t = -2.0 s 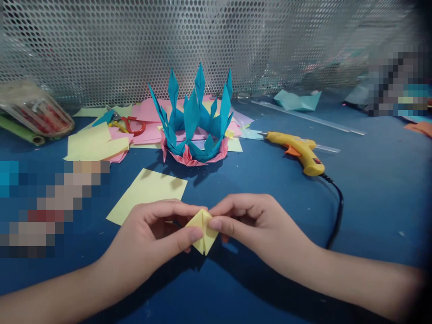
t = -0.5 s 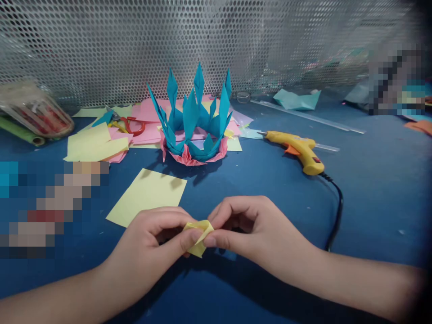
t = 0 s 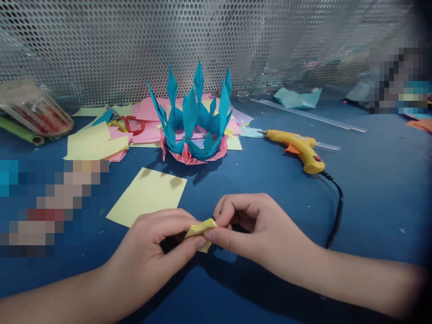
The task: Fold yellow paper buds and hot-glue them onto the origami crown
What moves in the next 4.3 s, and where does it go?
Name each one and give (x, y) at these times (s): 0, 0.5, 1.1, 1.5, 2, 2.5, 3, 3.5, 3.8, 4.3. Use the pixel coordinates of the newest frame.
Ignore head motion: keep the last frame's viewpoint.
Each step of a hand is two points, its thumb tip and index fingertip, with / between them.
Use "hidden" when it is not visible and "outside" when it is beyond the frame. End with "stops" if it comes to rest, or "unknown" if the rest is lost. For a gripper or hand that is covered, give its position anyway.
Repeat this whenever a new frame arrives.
small folded yellow origami paper: (202, 230) (205, 237) (196, 207) (199, 211) (196, 211) (196, 212) (194, 210) (195, 216) (197, 211) (200, 225)
left hand: (204, 237)/(206, 255) (204, 231)/(199, 265) (198, 213)/(192, 217) (200, 215)/(201, 236) (202, 221)/(204, 234) (202, 224)/(206, 236) (204, 228)/(201, 239) (206, 231)/(206, 237) (197, 219)/(196, 252) (200, 234)/(198, 258)
right hand: (199, 245)/(220, 240) (198, 242)/(213, 237) (198, 237)/(201, 217) (208, 214)/(205, 210) (211, 212)/(210, 206) (211, 212)/(208, 208) (207, 223)/(211, 205) (215, 224)/(204, 213) (222, 218)/(209, 218) (218, 229)/(207, 233)

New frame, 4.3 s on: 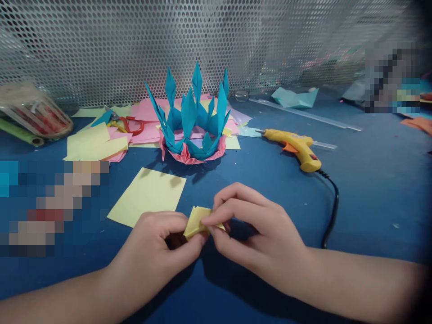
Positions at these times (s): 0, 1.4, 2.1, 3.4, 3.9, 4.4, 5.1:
small folded yellow origami paper: (198, 222) (205, 234) (194, 239) (197, 222) (197, 225) (203, 231) (194, 217)
left hand: (199, 232)/(197, 255) (205, 237)/(217, 243) (197, 242)/(206, 249) (198, 226)/(197, 204) (206, 234)/(195, 238) (203, 255)/(186, 199) (193, 207)/(180, 191)
right hand: (217, 226)/(205, 230) (214, 225)/(208, 237) (204, 239)/(208, 239) (200, 232)/(206, 227) (203, 235)/(212, 241) (220, 224)/(216, 240) (215, 215)/(193, 212)

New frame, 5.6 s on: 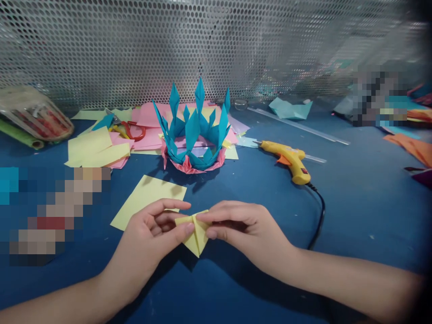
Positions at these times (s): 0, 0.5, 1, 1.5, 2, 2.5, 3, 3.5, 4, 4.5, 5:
small folded yellow origami paper: (196, 231) (195, 241) (200, 231) (200, 211) (193, 203) (192, 207) (197, 212) (193, 219) (193, 198) (187, 194) (191, 198)
left hand: (196, 220)/(190, 209) (195, 232)/(194, 222) (199, 222)/(193, 219) (202, 200)/(197, 193) (202, 200)/(198, 180) (199, 205)/(183, 178) (202, 210)/(193, 192) (202, 214)/(194, 184) (193, 200)/(186, 186) (198, 205)/(197, 212) (202, 203)/(197, 197)
right hand: (203, 232)/(193, 222) (199, 260)/(190, 232) (201, 234)/(202, 224) (198, 205)/(201, 185) (198, 195)/(201, 182) (201, 212)/(197, 187) (204, 211)/(199, 189) (198, 212)/(203, 222) (196, 202)/(205, 214) (195, 199)/(186, 181) (193, 201)/(187, 186)

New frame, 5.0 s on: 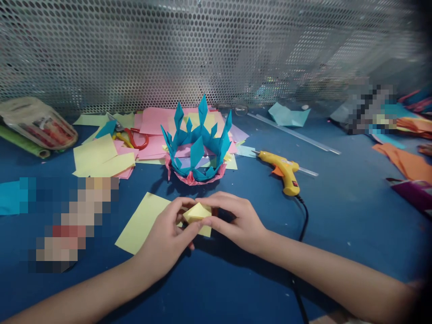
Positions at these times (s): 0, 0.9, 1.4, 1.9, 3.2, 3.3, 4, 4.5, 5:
small folded yellow origami paper: (198, 215) (207, 222) (212, 221) (202, 217) (198, 218) (197, 221) (195, 220) (192, 213) (196, 217)
left hand: (207, 219)/(202, 212) (198, 215)/(209, 208) (213, 231)/(203, 204) (203, 217)/(197, 201) (207, 226)/(201, 199) (205, 219)/(200, 198) (200, 217)/(193, 198) (196, 207)/(193, 196) (201, 213)/(197, 203)
right hand: (200, 219)/(194, 204) (217, 213)/(208, 215) (225, 212)/(219, 216) (215, 214)/(208, 217) (204, 212)/(209, 203) (203, 214)/(208, 205) (202, 212)/(207, 221) (201, 221)/(200, 213) (208, 207)/(205, 214)

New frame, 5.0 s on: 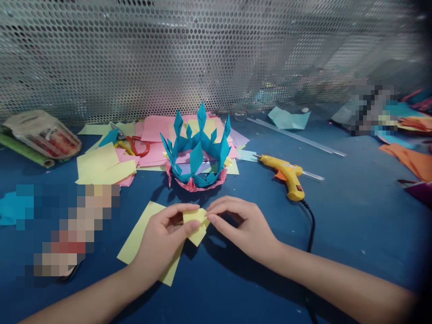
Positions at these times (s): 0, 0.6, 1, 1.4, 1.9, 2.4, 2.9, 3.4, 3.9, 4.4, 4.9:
small folded yellow origami paper: (196, 225) (195, 225) (196, 228) (195, 229) (200, 219) (204, 213) (203, 213) (203, 219) (204, 218) (208, 222) (207, 221)
left hand: (202, 221)/(198, 209) (201, 219)/(196, 213) (199, 222)/(197, 217) (200, 224)/(198, 219) (206, 230)/(190, 195) (198, 220)/(194, 218) (199, 223)/(201, 208) (202, 224)/(206, 210) (204, 225)/(208, 209) (200, 218)/(202, 199) (199, 216)/(196, 195)
right hand: (209, 214)/(206, 221) (205, 215)/(206, 223) (204, 217)/(203, 222) (206, 216)/(202, 215) (207, 211)/(214, 222) (202, 218)/(204, 205) (205, 222)/(202, 217) (203, 220)/(200, 223) (203, 219)/(199, 223) (203, 216)/(207, 220) (204, 219)/(205, 208)

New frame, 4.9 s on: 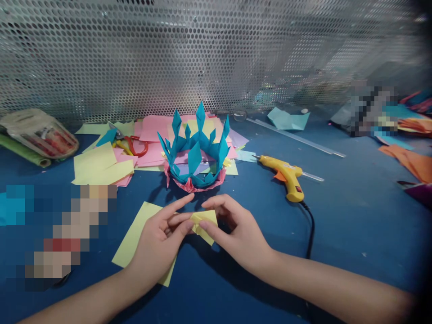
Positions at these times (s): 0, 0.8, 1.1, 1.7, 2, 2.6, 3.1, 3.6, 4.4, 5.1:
small folded yellow origami paper: (205, 223) (197, 218) (197, 216) (195, 214) (197, 215) (195, 220) (196, 209) (197, 218) (195, 225) (196, 226)
left hand: (196, 217)/(193, 196) (192, 213)/(189, 201) (195, 218)/(190, 206) (193, 212)/(193, 205) (198, 218)/(196, 206) (199, 221)/(187, 208) (193, 211)/(194, 209) (198, 220)/(200, 225) (203, 220)/(200, 233) (206, 232)/(208, 227)
right hand: (201, 220)/(202, 210) (202, 222)/(204, 204) (203, 221)/(211, 220) (200, 224)/(195, 224) (202, 218)/(201, 224) (202, 223)/(201, 226) (210, 219)/(197, 221) (203, 217)/(201, 212) (211, 222)/(203, 227) (216, 234)/(214, 238)

